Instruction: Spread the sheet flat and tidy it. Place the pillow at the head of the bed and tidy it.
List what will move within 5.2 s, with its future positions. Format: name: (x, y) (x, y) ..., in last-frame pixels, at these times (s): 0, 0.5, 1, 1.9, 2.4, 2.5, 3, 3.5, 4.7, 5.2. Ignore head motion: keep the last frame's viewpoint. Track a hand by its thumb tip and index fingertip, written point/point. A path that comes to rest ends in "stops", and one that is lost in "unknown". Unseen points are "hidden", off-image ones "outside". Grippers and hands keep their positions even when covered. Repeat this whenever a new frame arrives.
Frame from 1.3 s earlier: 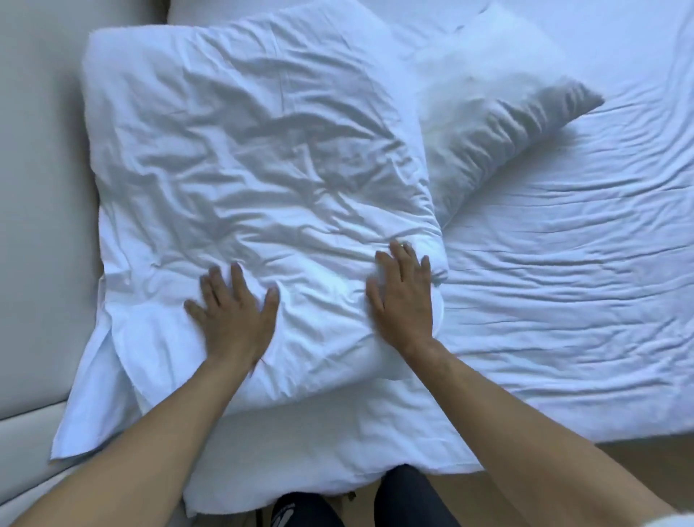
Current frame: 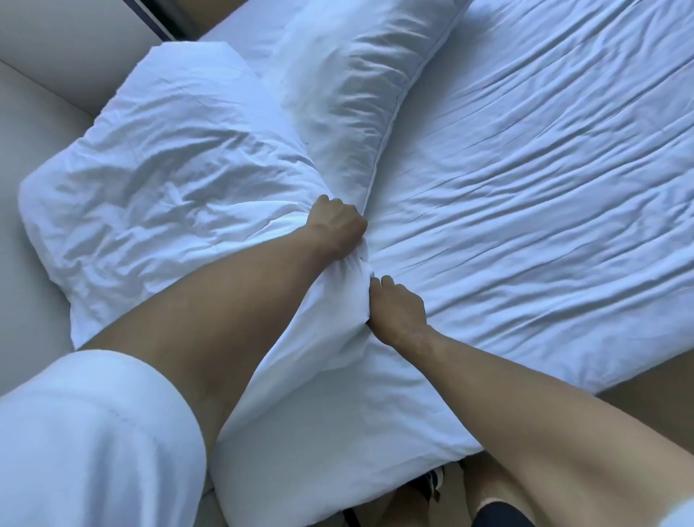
folded white sheet: (201, 228) (210, 232) (206, 234) (188, 232) (192, 229) (190, 234) (246, 258) stops
white pillow: (347, 71) (347, 71) (347, 71) (347, 71) (355, 65) (349, 60) (545, 182) (528, 207) (483, 315) (57, 307)
left hand: (344, 231)/(344, 230) (354, 238)/(357, 231) (356, 258)/(356, 253) (371, 224)/(366, 222) (349, 191)/(350, 191) (345, 178)/(343, 179) (441, 196)/(396, 200) (453, 235)/(442, 260) (305, 177)/(320, 198) outside
right hand: (377, 309)/(376, 301) (371, 346)/(375, 348) (370, 332)/(372, 337) (364, 209)/(366, 220) (354, 198)/(360, 206) (358, 186)/(366, 201) (670, 327)/outside (648, 192)/(622, 229) unknown

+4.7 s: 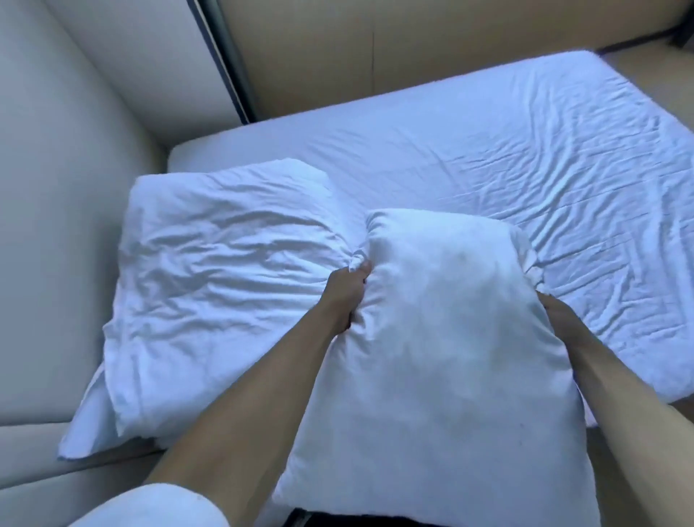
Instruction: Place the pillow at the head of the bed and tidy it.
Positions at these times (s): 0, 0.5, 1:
white pillow: (445, 364) (201, 294) (168, 313)
left hand: (372, 265)/(375, 278) (71, 229)/(76, 237) (185, 415)/(167, 360)

